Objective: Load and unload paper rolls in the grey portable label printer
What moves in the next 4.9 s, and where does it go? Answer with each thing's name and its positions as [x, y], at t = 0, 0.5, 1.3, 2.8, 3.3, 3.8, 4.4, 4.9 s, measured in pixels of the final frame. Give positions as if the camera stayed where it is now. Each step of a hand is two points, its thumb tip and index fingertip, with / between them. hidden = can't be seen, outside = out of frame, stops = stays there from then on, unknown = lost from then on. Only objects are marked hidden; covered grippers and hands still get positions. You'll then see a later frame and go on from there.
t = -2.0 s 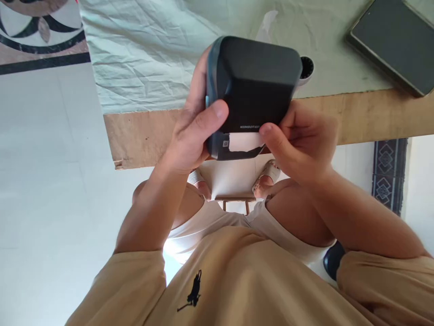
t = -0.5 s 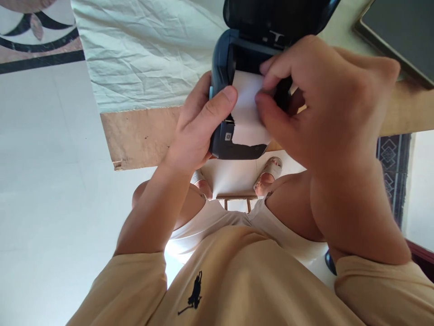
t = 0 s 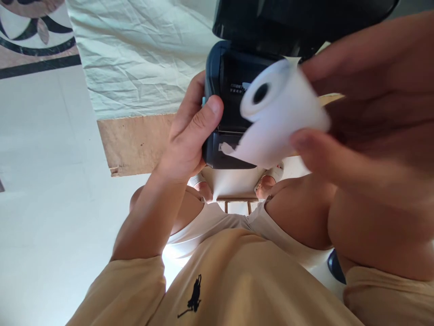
grey portable label printer: [237, 100] [244, 98] [247, 97] [247, 101] [245, 100] [244, 99] [241, 98] [247, 97]
thick white paper roll with small core: [283, 107] [405, 47] [376, 43] stops
thin white paper roll with wide black core: [309, 70] [309, 70] [309, 70] [303, 93] [233, 191] [274, 98] [245, 113] [249, 116]
left hand: [221, 86]/[237, 85] [213, 75]/[227, 82] [213, 80]/[227, 86] [216, 79]/[225, 77] unknown
right hand: [295, 133]/[292, 85] [398, 49]/[376, 34] [276, 101]/[289, 56] [282, 112]/[279, 77] [255, 194]/[233, 181] [276, 118]/[261, 88] [260, 134]/[251, 128] unknown

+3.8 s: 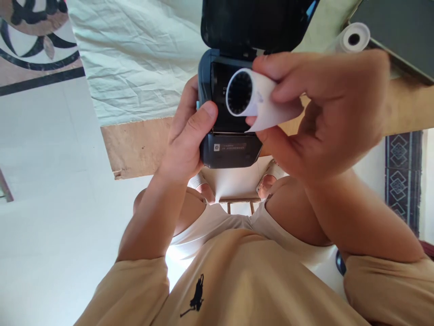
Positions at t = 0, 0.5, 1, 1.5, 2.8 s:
thin white paper roll with wide black core: [261, 97] [236, 112] [240, 115] [244, 143] [235, 144]
left hand: [200, 100]/[223, 82] [208, 101]/[222, 82] [229, 134]/[203, 55] [227, 157]/[212, 68] [228, 114]/[225, 93]
right hand: [264, 116]/[249, 88] [252, 131]/[242, 126] unknown

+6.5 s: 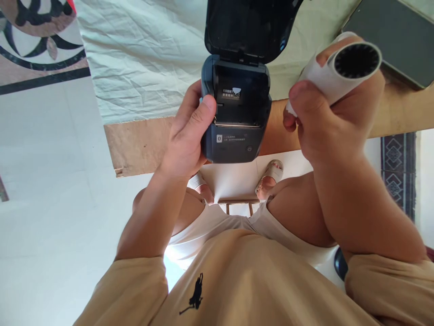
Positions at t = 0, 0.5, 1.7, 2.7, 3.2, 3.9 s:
thick white paper roll with small core: [346, 37] [346, 37] [320, 62] [274, 80] [252, 92] [247, 86]
thin white paper roll with wide black core: hidden [294, 92] [280, 95] stops
left hand: [208, 86]/[225, 88] [205, 85]/[221, 89] [206, 81]/[220, 87] [211, 80]/[227, 85] [214, 86]/[226, 87] [208, 96]/[225, 85]

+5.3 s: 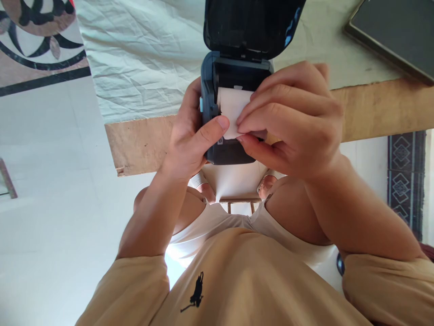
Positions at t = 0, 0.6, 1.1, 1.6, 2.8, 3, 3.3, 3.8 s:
grey portable label printer: [236, 98] [238, 97] [242, 107] [240, 108] [235, 102] [233, 103] [234, 103] [238, 100]
thick white paper roll with small core: [235, 109] [241, 111] [246, 141] [243, 143] [238, 142] [234, 142] [228, 143] [241, 109]
left hand: [221, 123]/[224, 88] [223, 137]/[220, 87] [225, 138]/[222, 85] [231, 120]/[233, 94] [187, 78]/[229, 79] [176, 75]/[225, 97] [174, 72]/[218, 98] [196, 88]/[227, 103]
right hand: [243, 132]/[247, 131] [231, 123]/[234, 100] [255, 114]/[250, 95] [248, 120]/[250, 71] [246, 133]/[260, 42] [243, 145]/[261, 46] [238, 150]/[259, 51] [315, 46]/[292, 49]

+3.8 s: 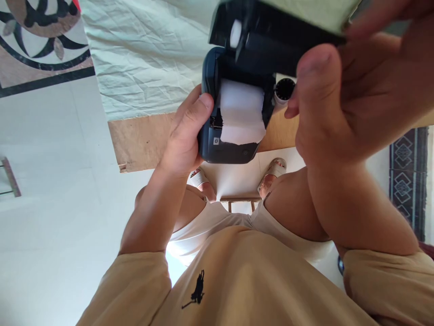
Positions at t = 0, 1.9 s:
thick white paper roll with small core: [241, 104] [344, 67]
right hand: [311, 39]/[290, 45] [311, 80]/[328, 75]

